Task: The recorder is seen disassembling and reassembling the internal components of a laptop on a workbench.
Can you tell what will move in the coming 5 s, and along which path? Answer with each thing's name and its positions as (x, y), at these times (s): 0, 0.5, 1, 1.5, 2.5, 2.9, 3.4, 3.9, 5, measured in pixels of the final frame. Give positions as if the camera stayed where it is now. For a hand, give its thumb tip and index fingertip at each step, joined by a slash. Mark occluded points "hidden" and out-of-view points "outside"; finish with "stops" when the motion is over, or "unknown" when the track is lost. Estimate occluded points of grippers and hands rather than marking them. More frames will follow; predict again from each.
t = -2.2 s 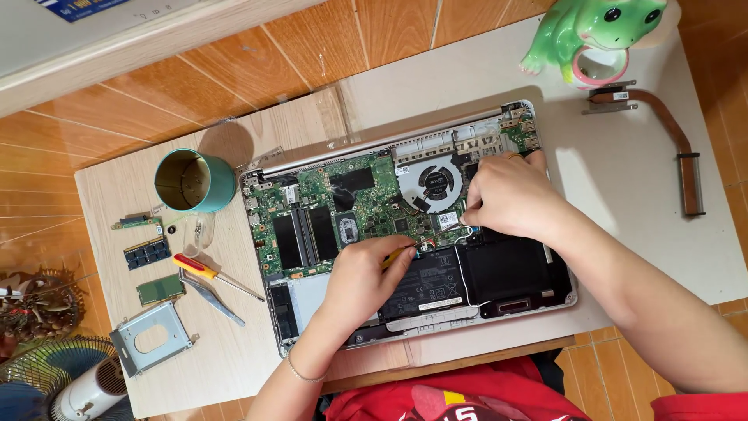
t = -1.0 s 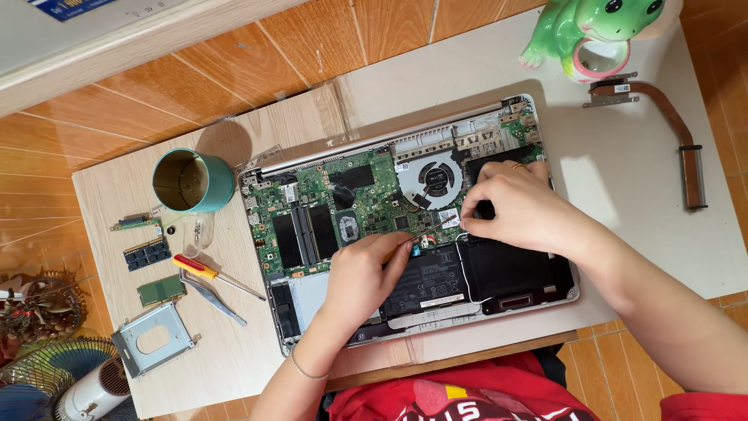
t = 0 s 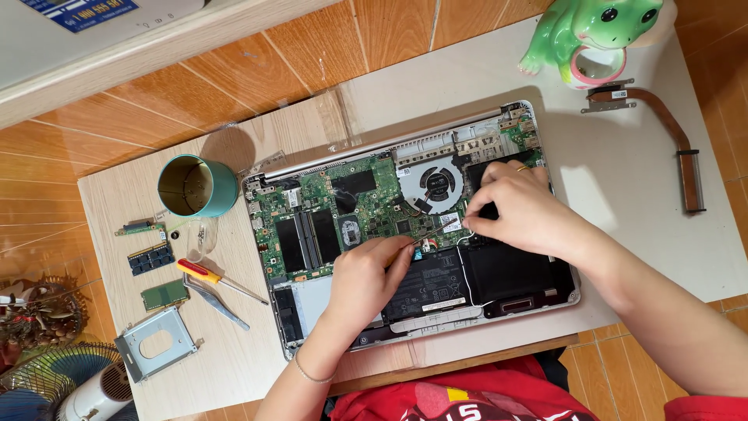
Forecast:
slim yellow and black screwdriver: (418, 241) (418, 241) (418, 239) (417, 241) (408, 250) (406, 251) (406, 251) (405, 252) (453, 250)
left hand: (409, 249)/(408, 243) (409, 249)/(409, 243) (409, 249)/(408, 243) (408, 249)/(408, 244) (410, 251)/(410, 245) (411, 250)/(412, 247) (412, 250)/(413, 245) (412, 249)/(413, 245) (430, 255)/(436, 241)

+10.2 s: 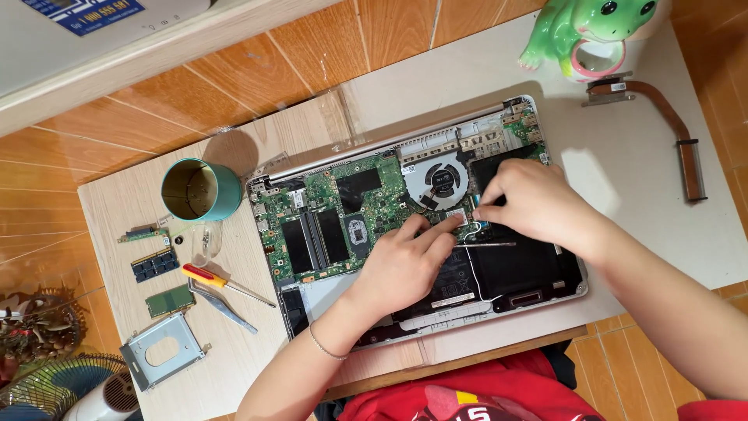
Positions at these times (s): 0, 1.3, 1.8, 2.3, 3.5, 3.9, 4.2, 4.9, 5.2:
teal round tin can: (201, 191) (201, 191) (201, 191) (201, 191) (206, 175) (339, 232) (339, 243) stops
slim yellow and black screwdriver: (459, 246) (464, 249) (466, 250) (248, 344) (252, 307) stops
left hand: (436, 256)/(441, 245) (437, 261)/(443, 249) (440, 260)/(445, 249) (262, 326)/(243, 311) (217, 206)/(204, 196) (326, 281)/(332, 259) (263, 310)/(254, 291) (215, 287)/(208, 287) (209, 261)/(203, 288)
right hand: (480, 218)/(486, 211) (506, 235)/(477, 224) (511, 229)/(473, 227) (491, 263)/(479, 243) (457, 277)/(447, 272) (445, 294)/(434, 290) (445, 306)/(437, 300) (356, 276)/(343, 195) (357, 273)/(348, 192)

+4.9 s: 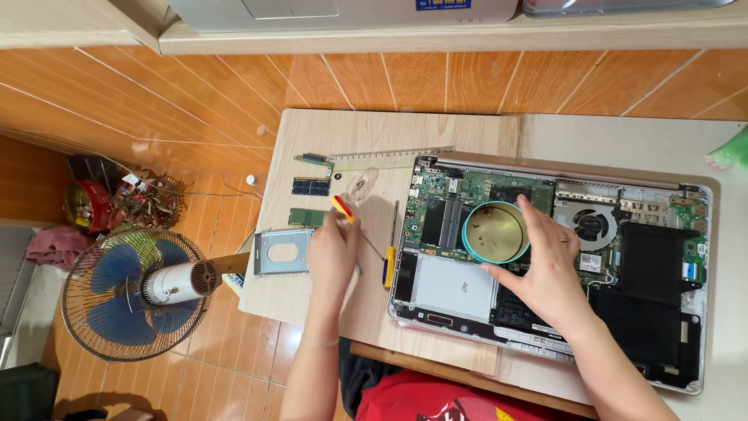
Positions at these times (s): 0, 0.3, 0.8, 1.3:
teal round tin can: (496, 233) (501, 235) (521, 252) (522, 256)
yellow screwdriver with red cap: (352, 220) (349, 224) (366, 292) (464, 309)
left hand: (355, 223)/(346, 221) (354, 202)/(335, 221) (369, 291)/(356, 282) (473, 313)/(467, 301)
right hand: (484, 273)/(520, 199) (487, 270)/(526, 199) (494, 279)/(551, 232) (491, 281)/(556, 244)

